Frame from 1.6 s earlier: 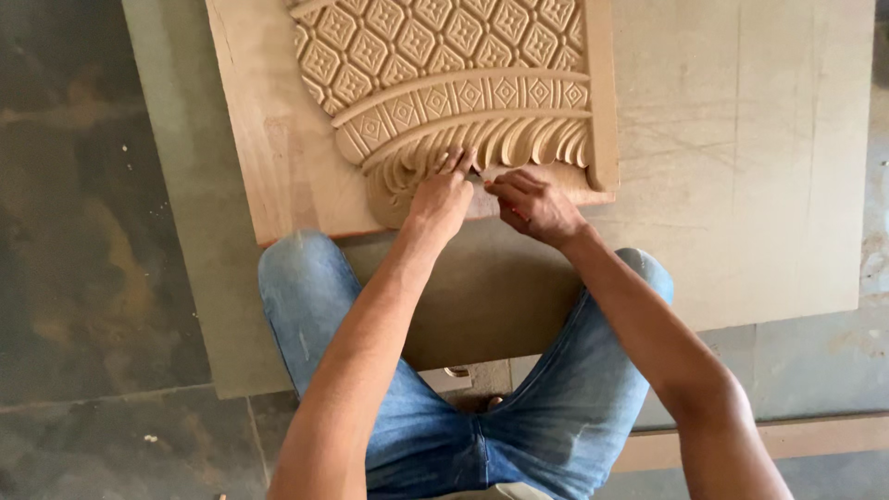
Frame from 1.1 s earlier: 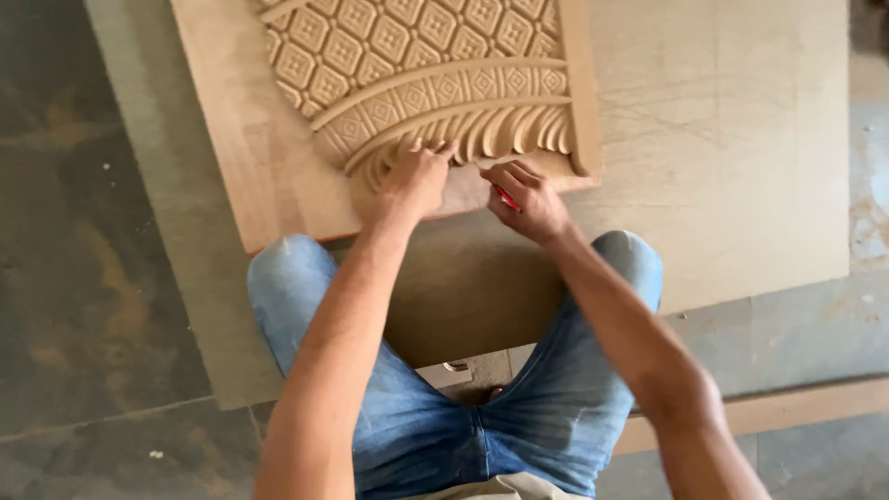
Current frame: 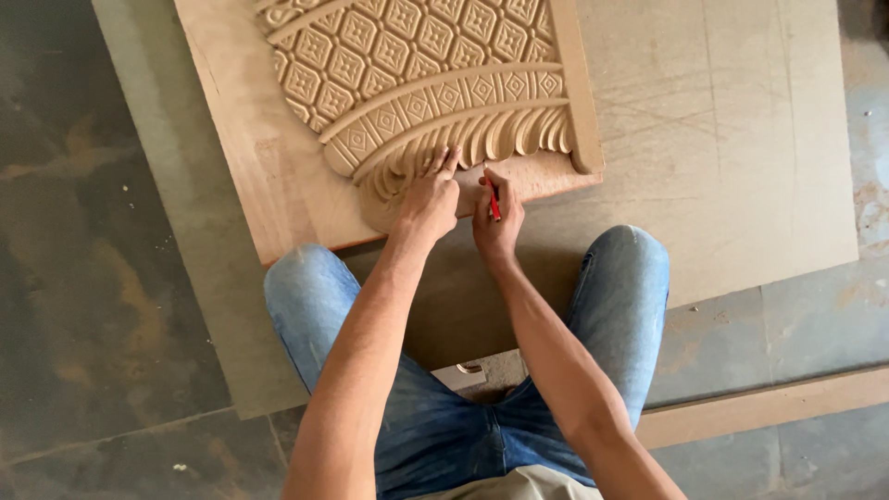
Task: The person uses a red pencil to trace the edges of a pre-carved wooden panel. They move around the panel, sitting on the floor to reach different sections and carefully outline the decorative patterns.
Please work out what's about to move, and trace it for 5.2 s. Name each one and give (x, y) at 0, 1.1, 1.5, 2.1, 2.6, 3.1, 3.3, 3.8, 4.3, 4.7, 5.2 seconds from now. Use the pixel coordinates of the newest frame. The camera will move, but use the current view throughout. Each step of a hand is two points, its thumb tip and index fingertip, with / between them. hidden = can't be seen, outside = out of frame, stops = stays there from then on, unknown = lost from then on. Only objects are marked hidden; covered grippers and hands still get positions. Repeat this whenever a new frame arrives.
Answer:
red pencil: (492, 199) (512, 162) (514, 170) (509, 196) (508, 191) (522, 190) (531, 190) (527, 191) (527, 185) (520, 192) (515, 192)
left hand: (441, 201)/(449, 182) (448, 185)/(448, 153) (457, 181)/(475, 143) (456, 191)/(480, 147) (455, 192)/(478, 148) (456, 188)/(478, 145) (455, 186)/(476, 146) (476, 175)/(491, 148) (475, 178)/(491, 149) (471, 180)/(493, 149) (464, 184)/(493, 147)
right hand: (488, 186)/(490, 174) (507, 170)/(512, 141) (507, 169)/(510, 135) (501, 192)/(491, 168) (500, 188)/(491, 170) (511, 187)/(500, 169) (518, 186)/(509, 171) (526, 185)/(520, 173) (526, 178)/(521, 164) (517, 183)/(516, 170) (509, 184)/(512, 174)

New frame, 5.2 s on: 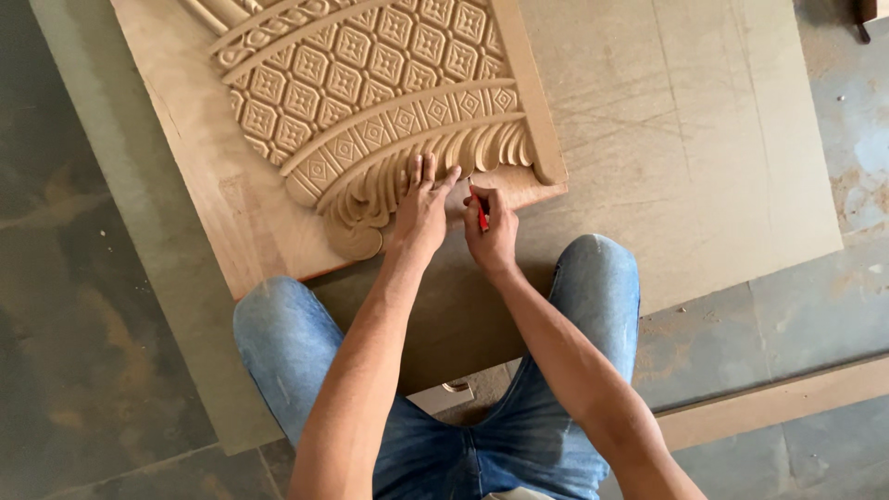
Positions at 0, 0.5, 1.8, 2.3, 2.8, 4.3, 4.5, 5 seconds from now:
red pencil: (479, 208) (482, 206) (506, 197) (489, 207) (494, 211) (516, 196) (521, 197) (525, 191)
left hand: (431, 202)/(457, 165) (446, 207)/(456, 165) (439, 202)/(456, 166) (459, 203)/(458, 197) (457, 203)/(456, 198) (458, 202)/(459, 200) (457, 201)/(457, 204) (453, 199)/(458, 187)
right hand: (473, 201)/(475, 191) (475, 204)/(465, 186) (499, 196)/(491, 179) (483, 200)/(480, 178) (487, 203)/(484, 181) (510, 194)/(495, 180) (515, 194)/(500, 179) (520, 184)/(511, 171)

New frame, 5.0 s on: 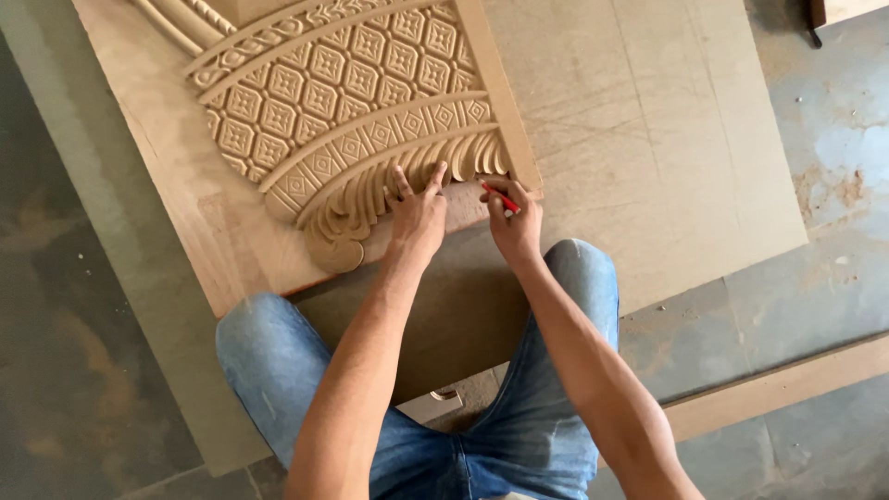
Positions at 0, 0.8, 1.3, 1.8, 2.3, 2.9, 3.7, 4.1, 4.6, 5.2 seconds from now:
left hand: (433, 209)/(437, 197) (433, 215)/(434, 212) (429, 208)/(438, 194) (454, 199)/(453, 198) (452, 199)/(450, 209) (455, 197)/(462, 161) (457, 205)/(455, 212) (463, 202)/(459, 204) (463, 204)/(461, 206) (454, 191)/(464, 163)

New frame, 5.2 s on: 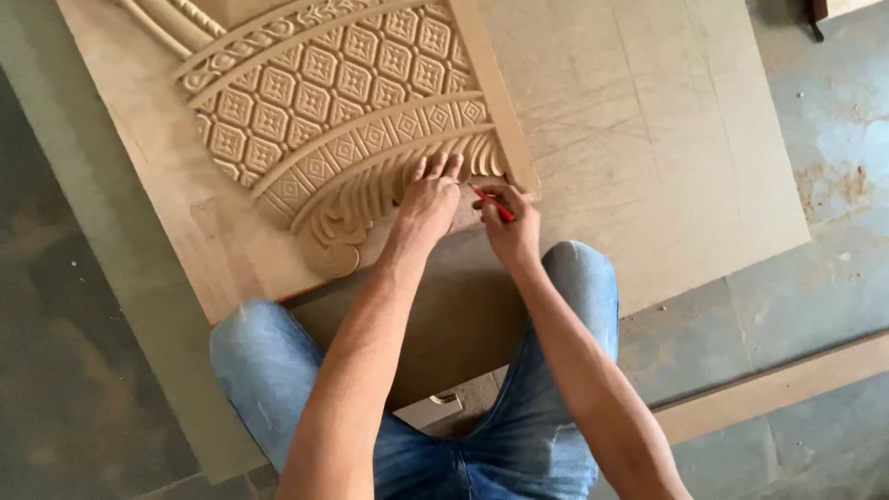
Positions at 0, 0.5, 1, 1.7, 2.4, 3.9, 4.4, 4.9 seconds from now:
red pencil: (493, 204) (489, 209) (481, 217) (484, 216) (496, 208) (496, 204) stops
left hand: (444, 189)/(454, 160) (441, 198)/(450, 178) (446, 197)/(454, 156) (445, 192)/(454, 171) (442, 188)/(454, 157) (446, 200)/(460, 161) stops
right hand: (492, 201)/(483, 187) (484, 203)/(479, 188) (473, 210)/(475, 192) (478, 210)/(480, 194) (485, 205)/(478, 191) (490, 203)/(478, 185) (492, 212)/(481, 195) (487, 198)/(478, 180)

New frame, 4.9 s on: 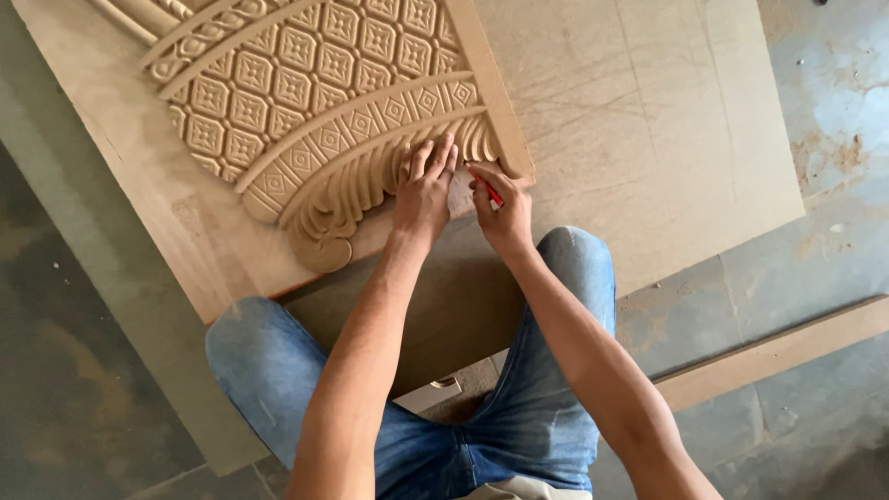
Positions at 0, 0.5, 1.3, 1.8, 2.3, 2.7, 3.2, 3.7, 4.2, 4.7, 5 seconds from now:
red pencil: (489, 189) (501, 202) (497, 198) (498, 201) (506, 189) (483, 198) (486, 201) (514, 192) (502, 192) stops
left hand: (437, 186)/(454, 147) (439, 194)/(455, 150) (442, 189)/(461, 144) (445, 188)/(462, 143) (437, 190)/(461, 144) (459, 187)/(462, 142) (456, 188)/(462, 143) (460, 194)/(473, 145) stops
right hand: (483, 186)/(473, 168) (494, 200)/(487, 181) (491, 196)/(484, 176) (493, 197)/(486, 175) (502, 184)/(496, 167) (478, 188)/(485, 175) (485, 189)/(485, 176) (507, 190)/(500, 173) (497, 197)/(488, 171) stops

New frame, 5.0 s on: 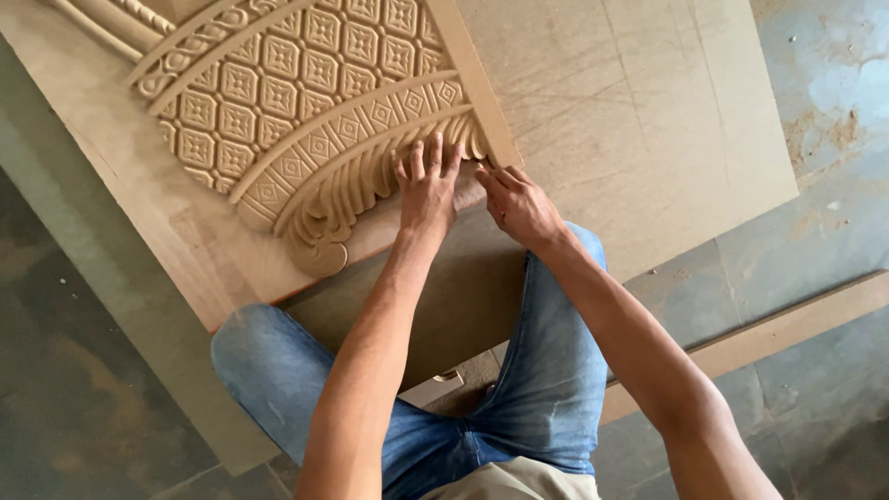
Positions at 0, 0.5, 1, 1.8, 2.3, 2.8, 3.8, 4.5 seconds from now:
red pencil: (490, 187) (510, 194) (498, 185) (492, 188) (497, 192) (498, 186) (498, 189) (481, 214)
right hand: (489, 193)/(477, 170) (503, 190)/(497, 171) (492, 182)/(491, 161) (488, 186)/(487, 169) (490, 190)/(484, 167) (492, 179)/(489, 168) (489, 182)/(486, 170) (473, 205)/(467, 195)

